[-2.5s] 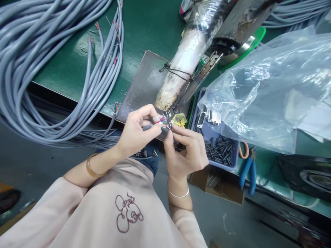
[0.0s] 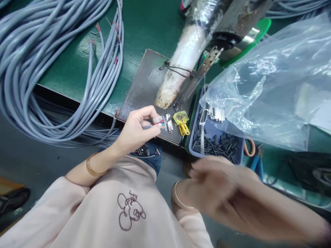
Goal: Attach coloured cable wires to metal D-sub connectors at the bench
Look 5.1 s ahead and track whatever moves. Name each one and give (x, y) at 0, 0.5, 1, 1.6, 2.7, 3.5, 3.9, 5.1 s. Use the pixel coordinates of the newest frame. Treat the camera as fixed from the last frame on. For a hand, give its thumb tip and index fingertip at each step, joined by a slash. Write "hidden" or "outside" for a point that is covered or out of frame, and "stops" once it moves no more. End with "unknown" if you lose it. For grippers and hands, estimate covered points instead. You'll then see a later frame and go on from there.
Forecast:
grey cable with attached D-sub connector: (164, 124) (164, 131) (164, 147) (166, 156) (157, 136) (162, 125) (163, 120) (163, 120)
left hand: (162, 129)/(155, 126) (162, 136)/(155, 134) (164, 152)/(153, 145) (162, 161)/(160, 164) (147, 145)/(146, 142) (164, 130)/(155, 129) (165, 127)/(156, 124) (157, 124)/(159, 130)

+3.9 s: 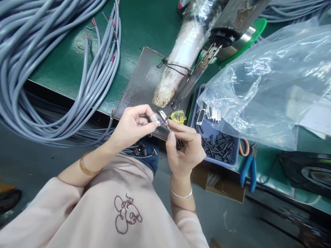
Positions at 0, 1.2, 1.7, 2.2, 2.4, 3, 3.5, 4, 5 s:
grey cable with attached D-sub connector: (160, 119) (160, 119) (159, 121) (159, 134) (156, 137) (160, 152) (157, 139) (161, 138) (161, 142)
small black sleeve: hidden hidden hidden hidden hidden hidden (214, 134) (170, 146) (158, 156)
left hand: (163, 126)/(153, 123) (155, 123)/(156, 129) (154, 126)/(156, 131) (152, 141)/(156, 140) (148, 142)/(154, 142) (148, 156)/(157, 161) (152, 145)/(154, 146) (154, 145)/(158, 147) (157, 155)/(157, 156)
right hand: (168, 133)/(169, 137) (167, 130)/(167, 133) (164, 132)/(163, 137) (156, 153)/(157, 149) (148, 147)/(148, 150) (212, 135)/(211, 146) (206, 134)/(206, 138) (173, 145)/(169, 149) (166, 144)/(168, 137)

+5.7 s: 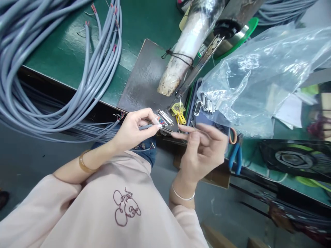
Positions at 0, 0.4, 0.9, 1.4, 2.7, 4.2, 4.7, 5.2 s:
grey cable with attached D-sub connector: (163, 120) (163, 114) (164, 110) (166, 105) (166, 104) (164, 121) (166, 128) hidden
left hand: (160, 128)/(154, 128) (164, 121)/(158, 120) (163, 117)/(156, 116) (166, 112)/(158, 110) (165, 112)/(158, 109) (148, 125)/(150, 125) (117, 139)/(117, 132) (118, 149)/(120, 147)
right hand: (188, 132)/(193, 125) (172, 125)/(172, 130) (171, 121)/(171, 126) (172, 115)/(172, 119) (171, 115)/(172, 117) (173, 127)/(173, 134) (174, 134)/(174, 140) (202, 137)/(202, 140)

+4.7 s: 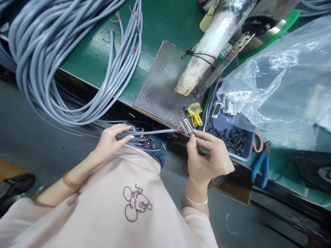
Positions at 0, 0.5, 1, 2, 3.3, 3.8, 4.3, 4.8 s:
grey cable with coloured wire ends: hidden hidden (177, 152) (176, 118) (172, 119) (172, 120) (171, 122) (166, 126)
metal D-sub connector: hidden hidden hidden (222, 115) (245, 130) (238, 127) (236, 123) (223, 125)
left hand: (131, 135)/(131, 129) (131, 146)/(132, 144) (170, 154)/(175, 153) (182, 121)/(172, 118) (179, 127)/(172, 126) (174, 127)/(170, 121) (175, 126)/(169, 123) (168, 130)/(166, 130)
right hand: (190, 134)/(190, 140) (224, 138)/(223, 141) unknown

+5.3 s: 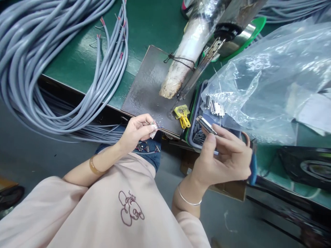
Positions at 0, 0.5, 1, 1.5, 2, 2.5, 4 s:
grey cable with coloured wire ends: (154, 125) (162, 120) (162, 115) (162, 112) (162, 113) (163, 114) (161, 131)
metal D-sub connector: (206, 125) (177, 122) (175, 117) (175, 115) (173, 116) (173, 114) (167, 131)
left hand: (160, 129)/(152, 130) (171, 126)/(160, 124) (168, 118)/(159, 117) (167, 116)/(159, 116) (166, 118)/(158, 118) (168, 117)/(157, 119) (164, 137)/(157, 133)
right hand: (206, 133)/(211, 136) (178, 131)/(178, 136) (175, 123)/(174, 127) (174, 120)/(174, 125) (172, 123)/(173, 131) (172, 120)/(173, 126) (168, 131)/(165, 134)

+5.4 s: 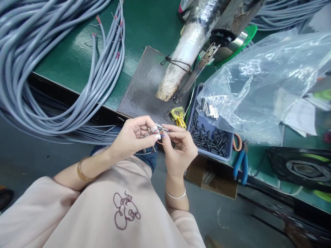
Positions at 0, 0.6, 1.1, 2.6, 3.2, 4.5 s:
grey cable with coloured wire ends: (157, 132) (157, 119) (159, 114) (159, 117) (159, 115) (164, 137)
metal D-sub connector: (162, 129) (166, 118) (168, 114) (168, 116) (169, 116) (169, 135)
left hand: (164, 140)/(154, 135) (163, 124)/(152, 122) (165, 120)/(155, 118) (164, 122)/(155, 121) (164, 120)/(157, 119) (167, 145)/(164, 137)
right hand: (164, 133)/(164, 136) (167, 129)/(168, 135) (169, 124)/(170, 129) (166, 124)/(167, 132) (167, 122)/(169, 131) (172, 140)/(169, 137)

